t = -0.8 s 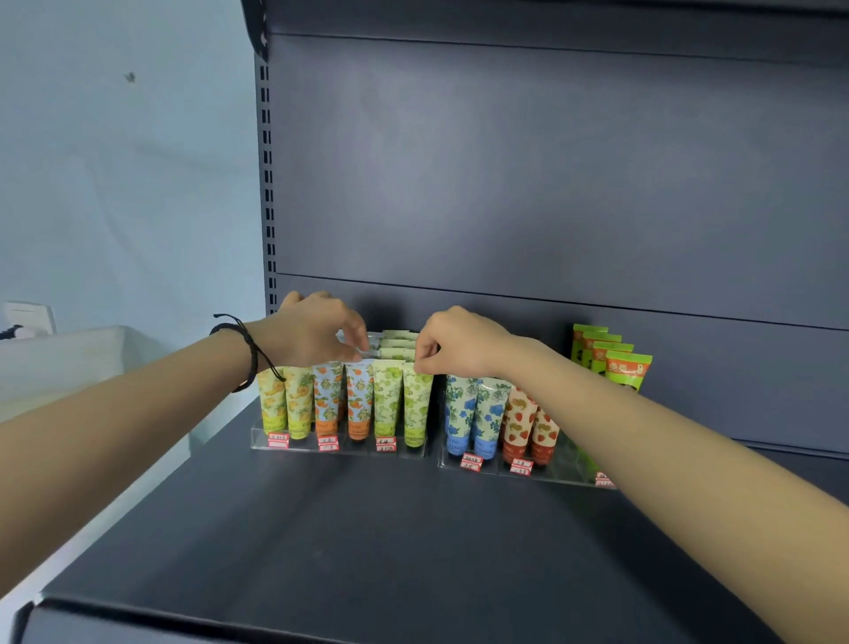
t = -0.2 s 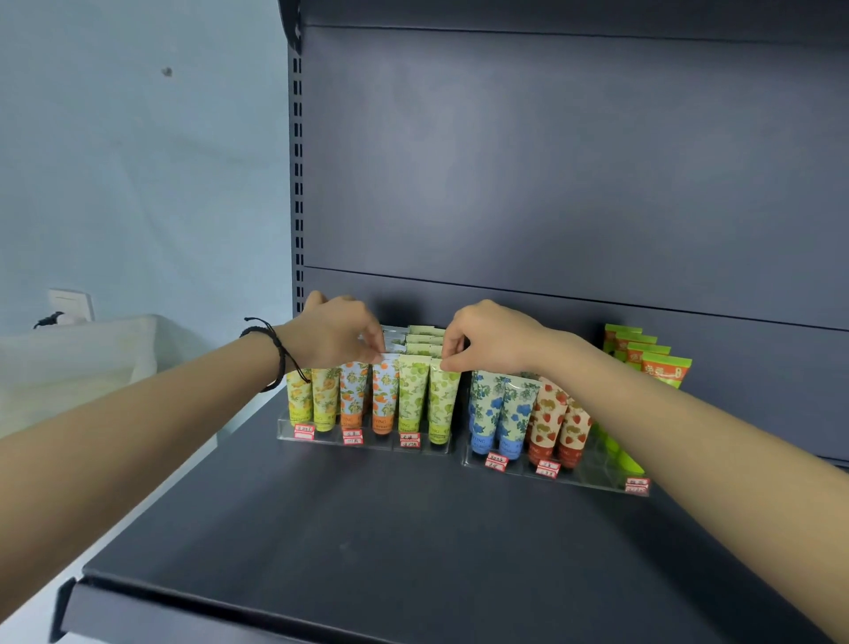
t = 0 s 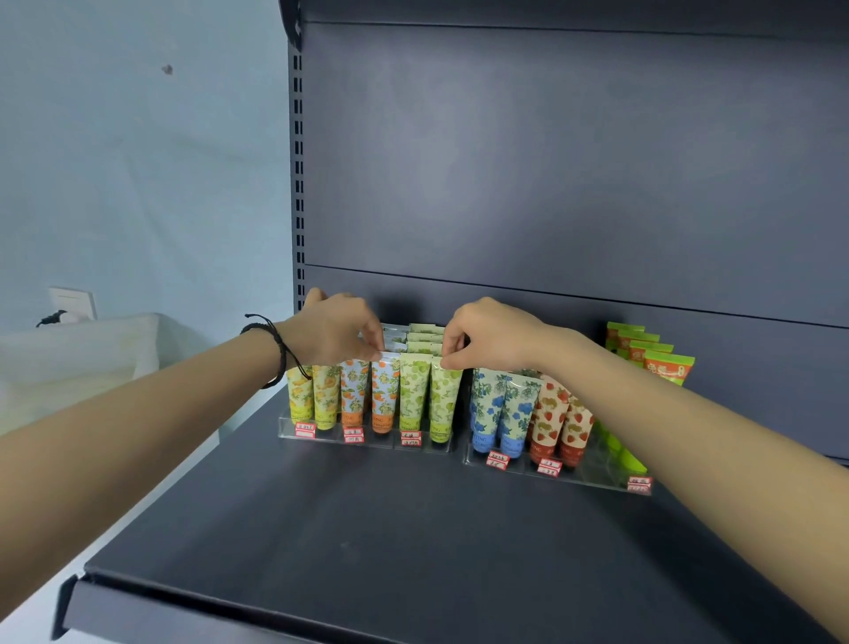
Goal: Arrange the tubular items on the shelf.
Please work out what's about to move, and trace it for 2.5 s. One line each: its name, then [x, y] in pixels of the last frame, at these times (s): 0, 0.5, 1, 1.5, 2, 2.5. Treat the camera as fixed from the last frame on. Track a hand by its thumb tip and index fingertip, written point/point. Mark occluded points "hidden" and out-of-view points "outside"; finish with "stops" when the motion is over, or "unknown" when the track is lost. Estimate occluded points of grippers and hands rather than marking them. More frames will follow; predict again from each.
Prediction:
left hand: [386, 347]/[384, 347] [384, 353]/[391, 349] [360, 356]/[381, 337] [397, 334]/[395, 328] [400, 338]/[395, 334] [382, 320]/[383, 317]
right hand: [439, 360]/[442, 362] [433, 362]/[440, 364] [436, 362]/[443, 362] [434, 349]/[446, 356] [446, 349]/[456, 355] [451, 347]/[448, 347]

